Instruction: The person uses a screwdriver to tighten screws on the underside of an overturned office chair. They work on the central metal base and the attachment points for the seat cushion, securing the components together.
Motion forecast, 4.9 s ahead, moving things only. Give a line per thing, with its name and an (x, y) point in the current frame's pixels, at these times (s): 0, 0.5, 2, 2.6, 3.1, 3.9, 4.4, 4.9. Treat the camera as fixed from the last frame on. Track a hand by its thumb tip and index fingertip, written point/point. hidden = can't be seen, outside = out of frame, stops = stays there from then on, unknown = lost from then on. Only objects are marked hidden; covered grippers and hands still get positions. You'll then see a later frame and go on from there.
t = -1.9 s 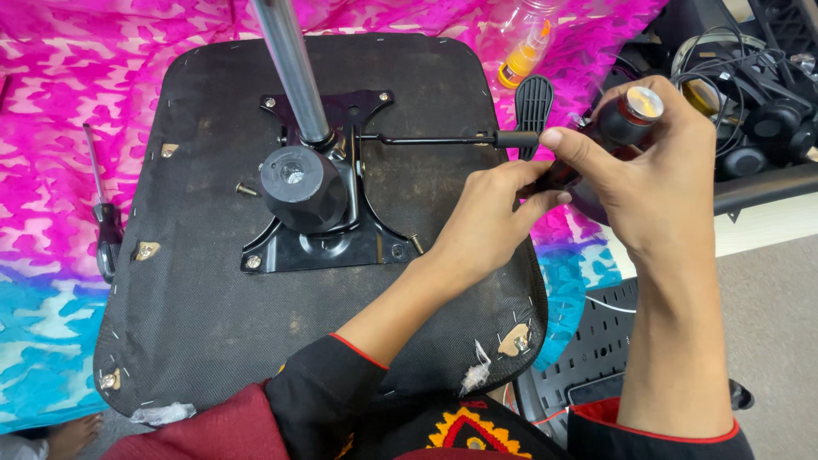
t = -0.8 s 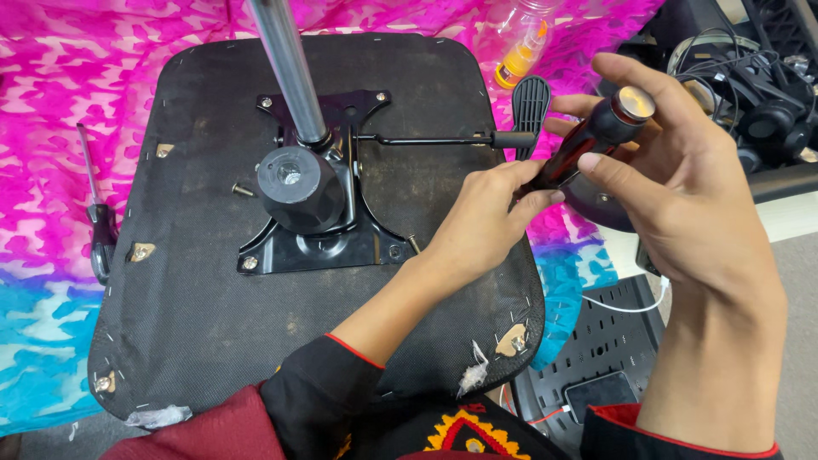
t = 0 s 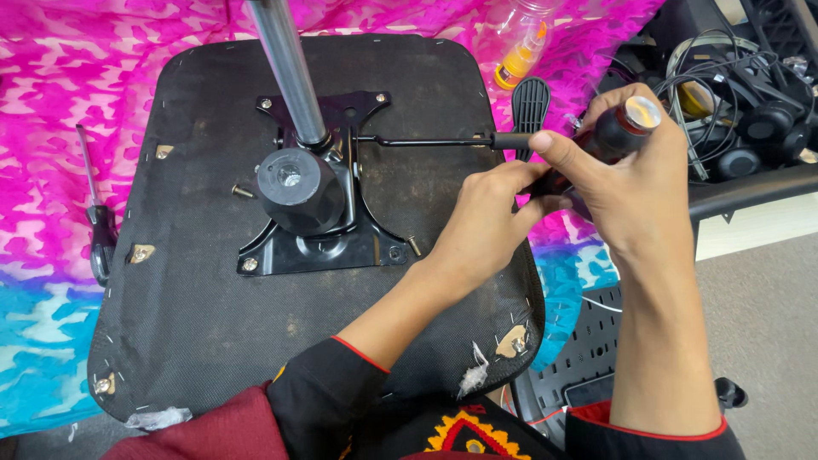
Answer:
large screwdriver with red-black handle and metal cap: (585, 148) (570, 142) (558, 147) (567, 145) (565, 147) (565, 145) (578, 150) (572, 146)
left hand: (561, 202)/(557, 175) (553, 193)/(547, 169) (557, 193)/(545, 172) (561, 196)/(549, 170) (557, 199)/(550, 168) (551, 196)/(546, 173) (562, 199)/(556, 165) (549, 193)/(542, 184)
right hand: (533, 136)/(583, 122) (569, 152)/(583, 109) (577, 159)/(596, 66) (562, 145)/(594, 98) (563, 156)/(584, 116) (585, 164)/(590, 81) (551, 157)/(595, 112) (584, 158)/(595, 77)

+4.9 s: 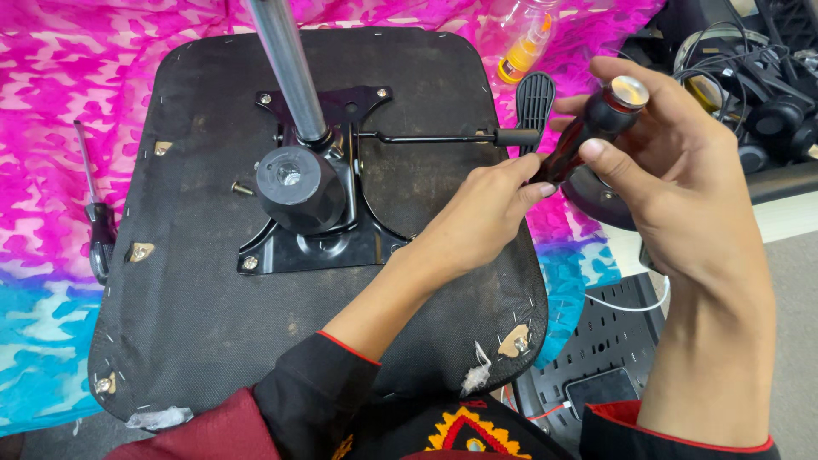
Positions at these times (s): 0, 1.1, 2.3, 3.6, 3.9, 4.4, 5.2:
left hand: (550, 190)/(543, 181) (566, 195)/(555, 158) (564, 181)/(554, 148) (560, 178)/(548, 142) (552, 173)/(550, 141) (572, 193)/(562, 142) (571, 196)/(555, 143)
right hand: (584, 154)/(596, 72) (556, 150)/(591, 112) (561, 146)/(592, 90) (556, 147)/(580, 104) (553, 135)/(581, 86) (560, 141)/(599, 115) (554, 141)/(595, 105)

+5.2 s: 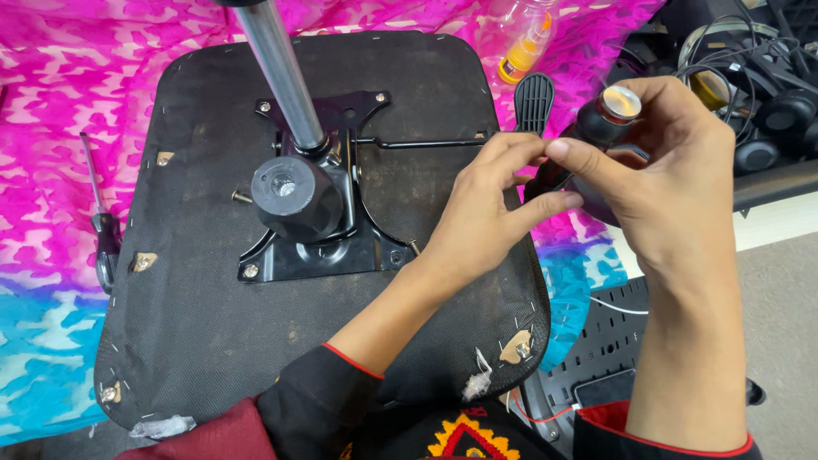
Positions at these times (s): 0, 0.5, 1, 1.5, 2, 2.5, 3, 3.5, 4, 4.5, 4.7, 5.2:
large screwdriver with red-black handle and metal cap: (575, 138) (568, 147) (566, 148) (560, 140) (559, 145) (565, 145) (567, 149) (565, 148) (569, 145) (570, 142) (565, 145) (562, 146)
left hand: (574, 200)/(558, 147) (543, 175)/(531, 134) (567, 197)/(552, 147) (542, 169)/(529, 114) (554, 187)/(554, 147) (543, 174)/(538, 106) (558, 193)/(532, 152) (545, 175)/(550, 152) (560, 189)/(551, 147) (559, 177)/(554, 138) (557, 198)/(535, 158) (545, 175)/(544, 144)
right hand: (557, 145)/(598, 108) (580, 149)/(591, 79) (561, 158)/(579, 109) (585, 165)/(587, 99) (539, 167)/(570, 127) (574, 169)/(578, 95) (536, 163)/(580, 134) (580, 155)/(587, 93) (544, 153)/(585, 116) (556, 148)/(574, 110) (534, 152)/(582, 133) (585, 151)/(589, 92)

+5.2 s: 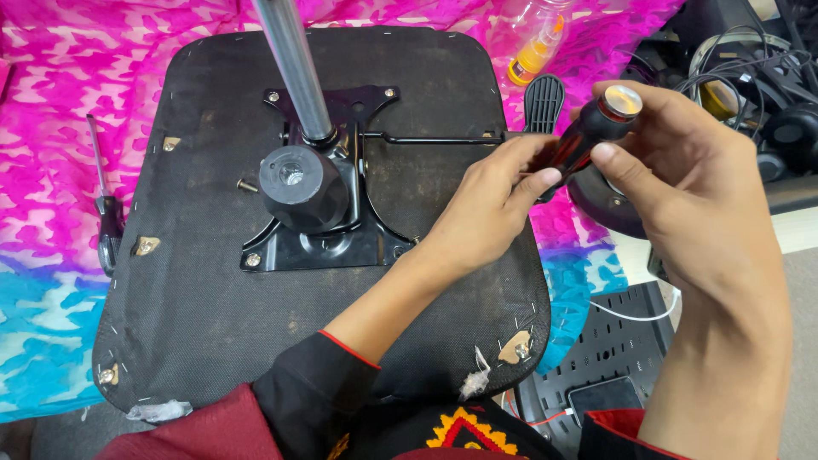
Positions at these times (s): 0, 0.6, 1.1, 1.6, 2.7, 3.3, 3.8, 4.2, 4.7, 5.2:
left hand: (555, 173)/(556, 143) (563, 179)/(555, 122) (542, 155)/(552, 137) (562, 192)/(553, 154) (558, 184)/(550, 148) (547, 173)/(566, 153) (560, 191)/(562, 163) (557, 183)/(560, 148) (564, 192)/(561, 171) (553, 191)/(559, 158)
right hand: (597, 151)/(605, 91) (559, 148)/(593, 104) (562, 155)/(580, 125) (532, 150)/(590, 123) (558, 158)/(573, 93) (556, 149)/(613, 123) (540, 152)/(570, 115) (561, 158)/(586, 97) (537, 148)/(587, 114) (555, 150)/(600, 106)

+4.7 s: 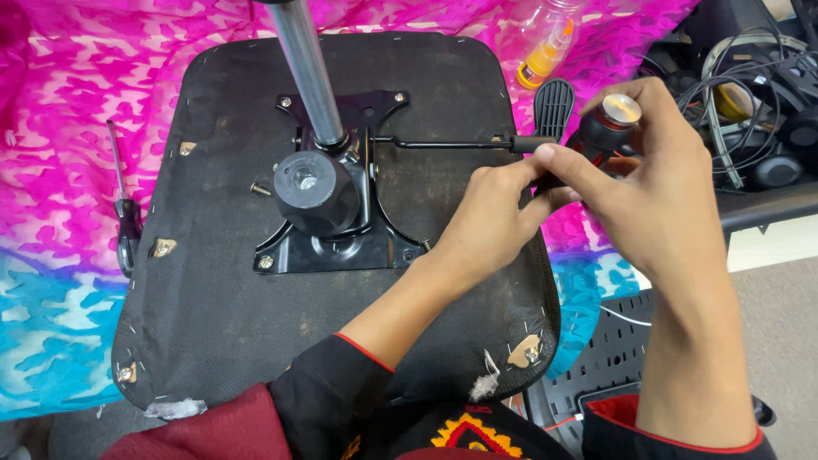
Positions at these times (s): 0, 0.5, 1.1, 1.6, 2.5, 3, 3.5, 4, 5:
large screwdriver with red-black handle and metal cap: (578, 147) (576, 141) (553, 137) (568, 149) (559, 154) (565, 150) (573, 152) (568, 168) (570, 163)
left hand: (570, 191)/(567, 171) (560, 190)/(565, 158) (548, 181)/(555, 151) (548, 189)/(554, 173) (554, 191)/(561, 151) (550, 188)/(558, 184) (538, 188)/(551, 179) (431, 152)/(448, 140) (428, 247)/(419, 238)
right hand: (543, 148)/(592, 114) (561, 150)/(605, 105) (537, 148)/(579, 107) (550, 165)/(557, 121) (568, 174)/(557, 94) (543, 166)/(564, 129) (537, 138)/(607, 121) (551, 151)/(615, 122) (589, 140)/(634, 135)

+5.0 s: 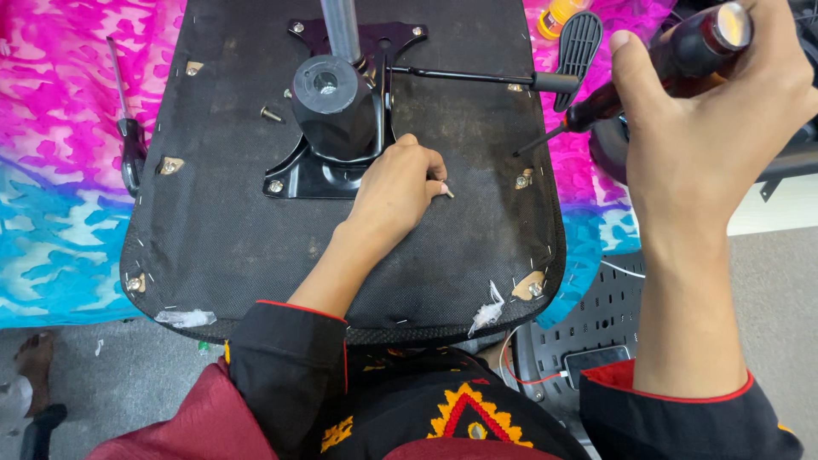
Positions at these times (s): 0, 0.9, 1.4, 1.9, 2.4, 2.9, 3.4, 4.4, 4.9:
large screwdriver with red-black handle and metal cap: (613, 100) (565, 133) (564, 134) (561, 133) (516, 108) (476, 111) (474, 109) (449, 92) (460, 100)
small metal screw: (447, 192) (421, 184) (426, 190) (424, 186) (422, 190) (419, 188) (421, 189) (428, 185) (430, 190)
left hand: (443, 192)/(435, 182) (420, 188)/(421, 177) (420, 192)/(422, 188) (425, 190)/(422, 180) (426, 196)/(422, 184) (425, 197)/(422, 182) (428, 197)/(423, 184) (433, 189)/(429, 181) (435, 197)/(429, 187)
right hand: (639, 74)/(691, 68) (567, 84)/(624, 106) (569, 83)/(627, 108) (561, 87)/(625, 106) (523, 76)/(579, 64) (456, 74)/(507, 52) (454, 69)/(507, 55) (418, 73)/outside (445, 103)/(451, 47)

